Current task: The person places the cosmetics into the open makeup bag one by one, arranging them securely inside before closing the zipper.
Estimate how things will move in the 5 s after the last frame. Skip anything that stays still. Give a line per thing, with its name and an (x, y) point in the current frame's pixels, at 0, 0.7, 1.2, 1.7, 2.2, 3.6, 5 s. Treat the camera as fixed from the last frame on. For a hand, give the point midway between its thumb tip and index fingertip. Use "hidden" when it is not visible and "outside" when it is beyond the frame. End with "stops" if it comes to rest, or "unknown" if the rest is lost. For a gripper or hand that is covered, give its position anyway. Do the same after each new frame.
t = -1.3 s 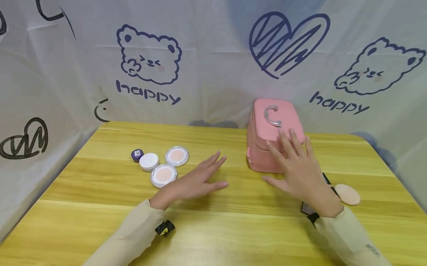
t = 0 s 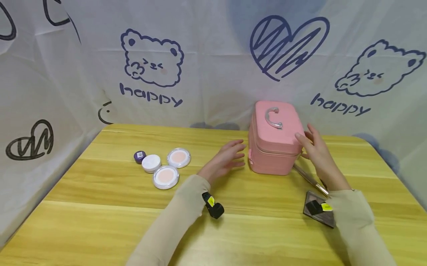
pink makeup case: (276, 138) (276, 138) (275, 138) (272, 141) (264, 147) (240, 156) (234, 159)
left hand: (241, 142) (251, 142) (251, 143) (247, 146) (239, 153) (215, 165) (210, 164)
right hand: (298, 128) (295, 130) (293, 131) (289, 135) (281, 141) (259, 152) (231, 154)

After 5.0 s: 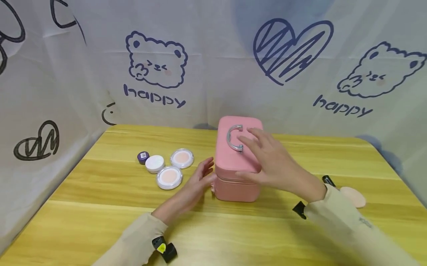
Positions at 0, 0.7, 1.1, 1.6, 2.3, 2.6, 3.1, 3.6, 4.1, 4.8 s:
pink makeup case: (239, 159) (238, 159) (239, 158) (243, 158) (251, 159) stops
left hand: (214, 164) (217, 170) (216, 167) (216, 166) (216, 167) (216, 166) (216, 166) (216, 165) (204, 154) (160, 131)
right hand: (235, 155) (222, 165) (230, 154) (267, 143) (300, 138) (303, 139) stops

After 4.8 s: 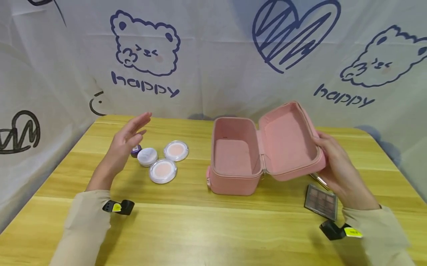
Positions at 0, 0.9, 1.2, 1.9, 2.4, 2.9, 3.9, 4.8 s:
small purple jar: (136, 151) (136, 151) (136, 151) (135, 150) (136, 150) (133, 148) (129, 137) (140, 134)
left hand: (151, 123) (130, 120) (131, 124) (140, 145) (141, 149) (139, 146) (130, 132) (141, 130)

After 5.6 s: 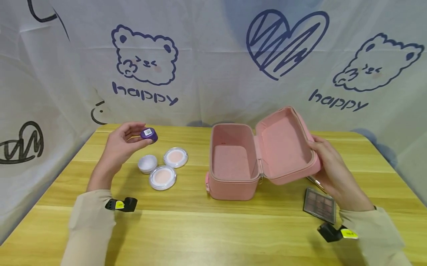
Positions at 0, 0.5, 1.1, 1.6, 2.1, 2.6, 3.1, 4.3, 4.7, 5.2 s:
small purple jar: (149, 135) (159, 133) (174, 130) (182, 129) (196, 129) (207, 132) (226, 136) (241, 150) (241, 150) (233, 170)
left hand: (149, 133) (159, 131) (173, 128) (181, 127) (194, 127) (205, 131) (223, 134) (238, 147) (239, 147) (237, 134)

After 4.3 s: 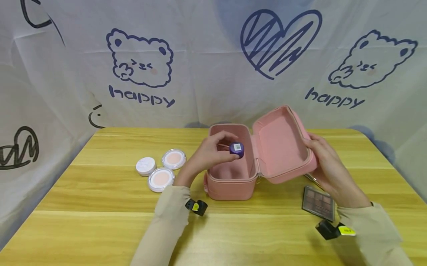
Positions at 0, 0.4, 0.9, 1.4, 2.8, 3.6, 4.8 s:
small purple jar: (237, 150) (237, 150) (229, 170) stops
left hand: (235, 147) (236, 147) (233, 134) (245, 141) (212, 155) (180, 146) (146, 154)

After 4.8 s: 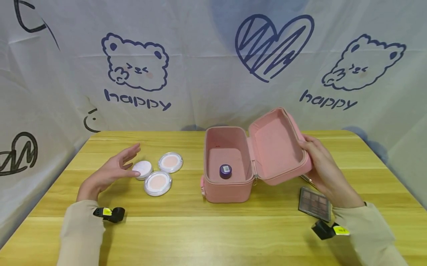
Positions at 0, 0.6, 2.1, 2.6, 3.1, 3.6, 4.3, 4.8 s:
round white jar: (143, 170) (142, 170) (141, 168) (142, 160) (146, 153) (152, 152) (160, 150) (164, 146)
left hand: (143, 158) (145, 164) (145, 162) (144, 155) (148, 148) (154, 147) (161, 146) (166, 143)

